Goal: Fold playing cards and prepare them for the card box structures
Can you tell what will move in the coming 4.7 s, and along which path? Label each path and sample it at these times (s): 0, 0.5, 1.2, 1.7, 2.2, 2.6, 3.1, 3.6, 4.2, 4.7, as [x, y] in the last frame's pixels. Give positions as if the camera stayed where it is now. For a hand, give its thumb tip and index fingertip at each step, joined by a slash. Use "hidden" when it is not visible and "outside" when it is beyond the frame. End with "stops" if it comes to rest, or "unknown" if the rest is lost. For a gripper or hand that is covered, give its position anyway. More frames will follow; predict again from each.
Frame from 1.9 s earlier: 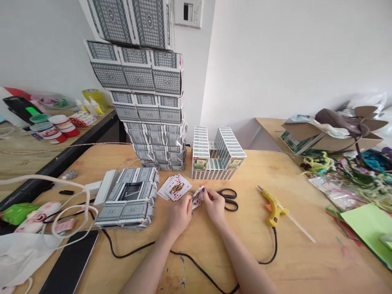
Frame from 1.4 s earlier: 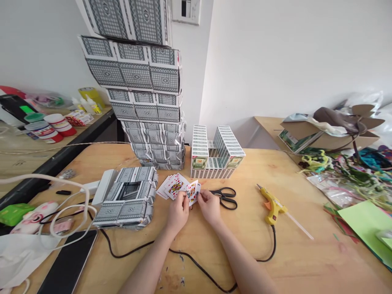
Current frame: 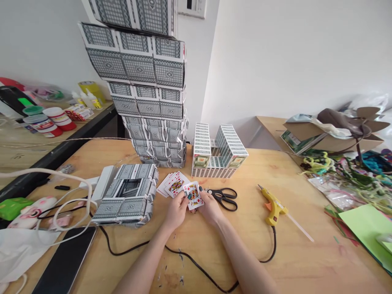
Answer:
folded playing card piece: [194, 195] [192, 197] [187, 209] [187, 209] [188, 208] [187, 207] [190, 199] [191, 200] [191, 202] [192, 206]
left hand: [190, 198]/[192, 200] [187, 198]/[185, 207] [194, 196]/[196, 196] [194, 196]/[194, 195] [194, 193]/[192, 195] [190, 192]/[190, 192] [186, 196]/[187, 188] [186, 194]/[187, 187] [185, 195]/[189, 192] [185, 197]/[188, 197]
right hand: [200, 190]/[192, 199] [197, 193]/[195, 206] [187, 200]/[189, 210] [188, 203]/[190, 213] [189, 202]/[192, 213] [189, 201]/[187, 206] [197, 194]/[198, 200] [197, 193]/[197, 194] [198, 194]/[196, 195] [197, 197]/[198, 198]

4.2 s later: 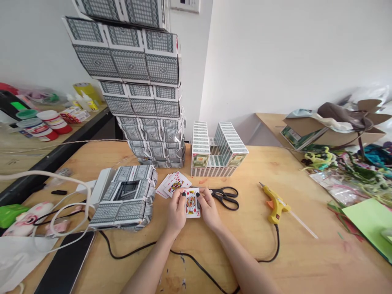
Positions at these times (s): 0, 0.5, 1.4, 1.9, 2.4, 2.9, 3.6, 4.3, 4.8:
folded playing card piece: [192, 203] [193, 207] [190, 204] [192, 204] [189, 207] [190, 211] [187, 205] [191, 196] [193, 196]
left hand: [185, 196]/[188, 192] [185, 197]/[188, 198] [187, 196]/[187, 203] [189, 196]/[189, 200] [186, 192]/[184, 201] [189, 195]/[188, 204] [183, 192]/[182, 199] [187, 190]/[187, 194] [190, 197]/[190, 196]
right hand: [198, 194]/[197, 195] [197, 197]/[199, 198] [196, 194]/[194, 197] [194, 197]/[193, 200] [194, 196]/[196, 202] [193, 202]/[192, 204] [194, 197]/[190, 199] [198, 191]/[198, 195] [200, 189]/[198, 186]

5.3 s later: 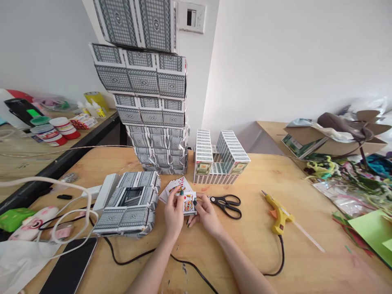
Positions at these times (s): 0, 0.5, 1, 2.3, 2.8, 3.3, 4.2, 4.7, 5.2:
folded playing card piece: [189, 203] [190, 204] [191, 207] [193, 212] [191, 210] [189, 210] [190, 209] stops
left hand: [182, 195]/[183, 191] [182, 202]/[187, 200] [183, 203]/[187, 201] [190, 202]/[188, 205] [190, 201]/[188, 206] [187, 199]/[186, 207] [185, 198]/[184, 208] [187, 197]/[188, 206] [185, 196]/[191, 196]
right hand: [195, 202]/[194, 198] [195, 201]/[196, 200] [195, 202]/[195, 201] [198, 201]/[198, 204] [197, 203]/[198, 208] [192, 208]/[195, 211] [191, 210]/[191, 209] [193, 208]/[192, 206] [197, 213]/[193, 208]

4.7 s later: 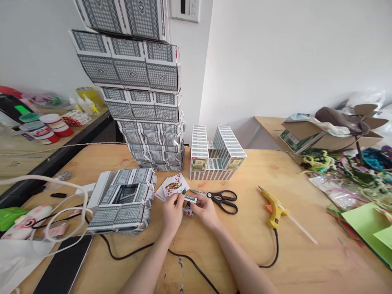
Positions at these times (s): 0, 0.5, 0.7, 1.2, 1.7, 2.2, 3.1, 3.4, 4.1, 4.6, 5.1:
folded playing card piece: [189, 203] [188, 205] [192, 203] [189, 200] [197, 195] [194, 197] [195, 197] [195, 197] [197, 195] stops
left hand: [182, 194]/[184, 202] [181, 193]/[187, 192] [186, 198]/[191, 189] [176, 197]/[180, 192] [185, 197]/[181, 192] [191, 204]/[191, 207] [190, 205]/[192, 189] [191, 205]/[193, 189] [190, 204]/[193, 189] [189, 198]/[191, 187] [190, 202]/[188, 185]
right hand: [188, 204]/[187, 203] [192, 209]/[189, 205] [194, 202]/[191, 198] [197, 197]/[190, 196] [202, 193]/[196, 190] [198, 196]/[193, 192] [197, 197]/[196, 188] [196, 199]/[195, 189] [195, 202]/[196, 187] [191, 205]/[196, 187] [196, 199]/[199, 183]

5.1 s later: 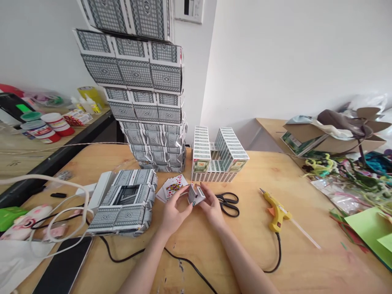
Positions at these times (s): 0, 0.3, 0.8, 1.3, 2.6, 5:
folded playing card piece: [196, 195] [195, 199] [195, 198] [196, 199] [191, 203] hidden
left hand: [191, 205]/[189, 187] [192, 208]/[193, 191] [190, 207]/[195, 191] [191, 207]/[196, 193] [188, 200]/[190, 196] [79, 267]/[56, 259]
right hand: [198, 201]/[200, 185] [201, 195]/[199, 188] [200, 195]/[196, 192] [199, 196]/[198, 195] [195, 200]/[194, 200] [173, 200]/[170, 186]

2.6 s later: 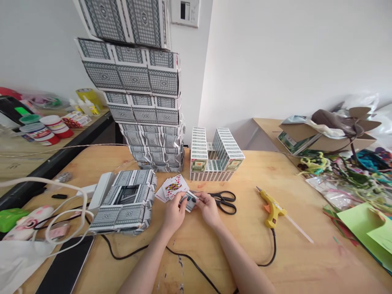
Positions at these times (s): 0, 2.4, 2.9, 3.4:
flat face playing card: [175, 186] [172, 192] [171, 192] [174, 198]
left hand: [186, 200]/[189, 196] [82, 265]/[60, 258] [82, 265]/[60, 257] [84, 265]/[51, 267]
right hand: [194, 199]/[192, 199] [173, 199]/[169, 186] [178, 193]/[172, 189] [179, 194]/[177, 190]

